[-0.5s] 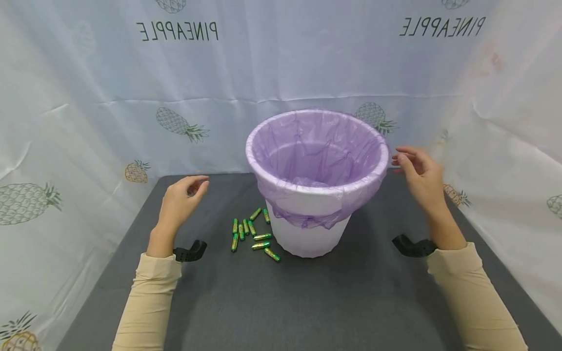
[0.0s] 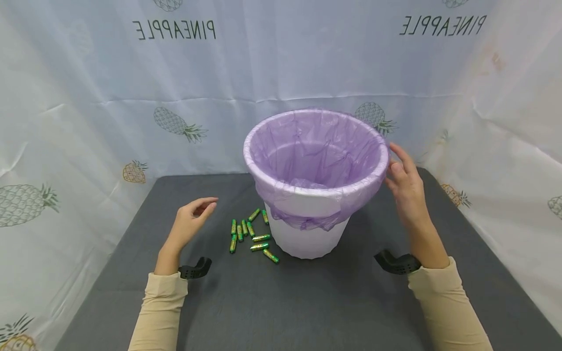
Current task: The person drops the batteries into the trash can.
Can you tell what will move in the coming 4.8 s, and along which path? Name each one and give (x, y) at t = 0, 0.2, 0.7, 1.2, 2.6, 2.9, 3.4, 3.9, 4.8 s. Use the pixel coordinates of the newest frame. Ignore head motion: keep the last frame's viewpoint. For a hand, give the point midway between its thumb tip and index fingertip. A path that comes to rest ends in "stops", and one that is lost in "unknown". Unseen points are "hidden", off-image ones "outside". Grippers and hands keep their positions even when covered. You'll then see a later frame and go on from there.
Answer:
green and gold battery: (234, 227) (234, 227) (234, 227) (234, 227) (233, 224) (231, 219) (229, 207) (226, 195) (224, 166)
left hand: (214, 204) (219, 213) (227, 227) (231, 227) (232, 227) (229, 223) (228, 211) (224, 197) (221, 169)
right hand: (394, 152) (390, 149) (381, 147) (381, 147) (387, 156) stops

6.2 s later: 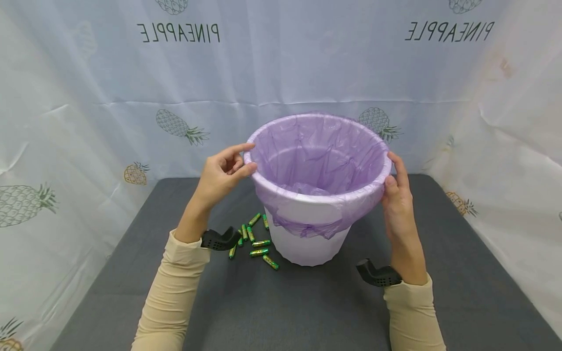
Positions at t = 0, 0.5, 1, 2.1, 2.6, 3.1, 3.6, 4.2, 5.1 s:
left hand: (254, 156) (245, 162) (233, 178) (229, 217) (229, 232) (228, 246) (232, 251) stops

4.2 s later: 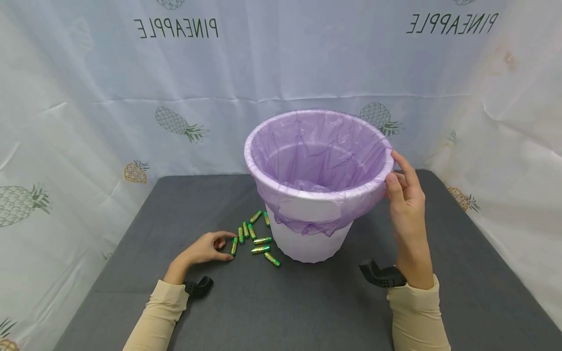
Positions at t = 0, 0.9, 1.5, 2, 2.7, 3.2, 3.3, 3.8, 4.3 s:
green and gold battery: (234, 247) (233, 244) (232, 234) (233, 221) (235, 205) (236, 194) (237, 191) (236, 178) (232, 166)
left hand: (233, 251) (232, 249) (231, 238) (234, 226) (236, 209) (235, 198) (236, 195) (235, 182) (231, 169)

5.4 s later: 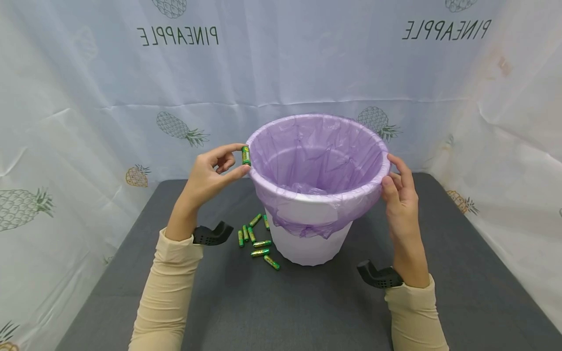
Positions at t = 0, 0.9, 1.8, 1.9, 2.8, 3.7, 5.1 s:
green and gold battery: (246, 156) (260, 168) hidden hidden hidden hidden hidden
left hand: (245, 159) (254, 159) (237, 169) (235, 171) (237, 196) (238, 215) (240, 239)

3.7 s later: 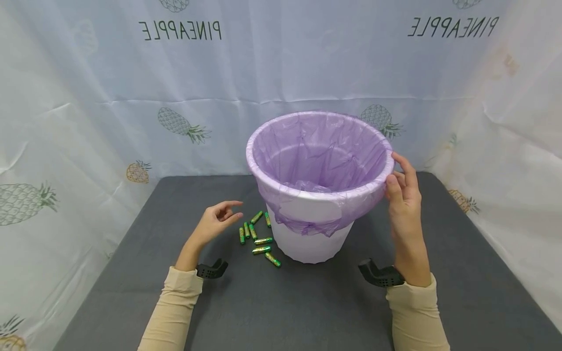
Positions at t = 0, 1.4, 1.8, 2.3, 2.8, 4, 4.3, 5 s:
green and gold battery: (241, 235) (241, 235) (241, 234) (242, 234) (239, 230) (232, 216) (230, 204) (232, 190)
left hand: (240, 212) (241, 237) (241, 238) (241, 238) (239, 233) (233, 218) (231, 208) (232, 194)

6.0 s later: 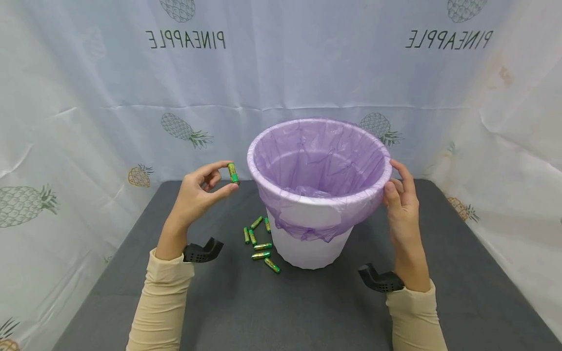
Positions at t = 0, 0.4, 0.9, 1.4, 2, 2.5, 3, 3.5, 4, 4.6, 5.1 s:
green and gold battery: (233, 174) (234, 161) (245, 156) (254, 155) (262, 165) hidden hidden hidden hidden hidden hidden
left hand: (231, 177) (232, 164) (243, 160) (252, 159) (256, 160) (252, 158) (240, 168) (226, 190) (229, 203) (237, 226) (245, 234)
right hand: (392, 171) (396, 170) (395, 171) (386, 171) (386, 172) (386, 172) (386, 172) (396, 170) (395, 160) stops

